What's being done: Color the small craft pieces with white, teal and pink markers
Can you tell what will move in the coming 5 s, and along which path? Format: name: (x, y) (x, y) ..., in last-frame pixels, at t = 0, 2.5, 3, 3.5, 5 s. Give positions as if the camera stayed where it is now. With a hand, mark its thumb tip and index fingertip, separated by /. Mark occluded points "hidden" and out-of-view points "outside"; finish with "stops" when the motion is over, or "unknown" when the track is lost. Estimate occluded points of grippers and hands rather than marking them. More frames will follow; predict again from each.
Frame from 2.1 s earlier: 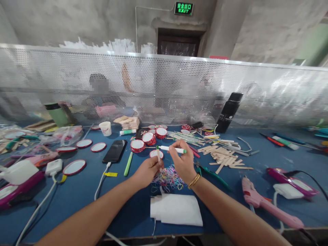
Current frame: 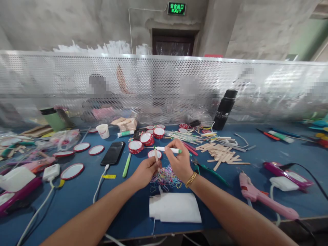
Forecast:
wooden craft stick with green tip: (156, 156) (159, 154) (161, 150) (156, 152) (155, 154)
white marker with green end: (168, 150) (173, 148) (174, 145) (173, 146) (168, 150)
right hand: (168, 147)/(168, 151) (160, 151)/(166, 146) (163, 147)/(169, 142) (167, 143)/(165, 141) (167, 147)/(167, 151)

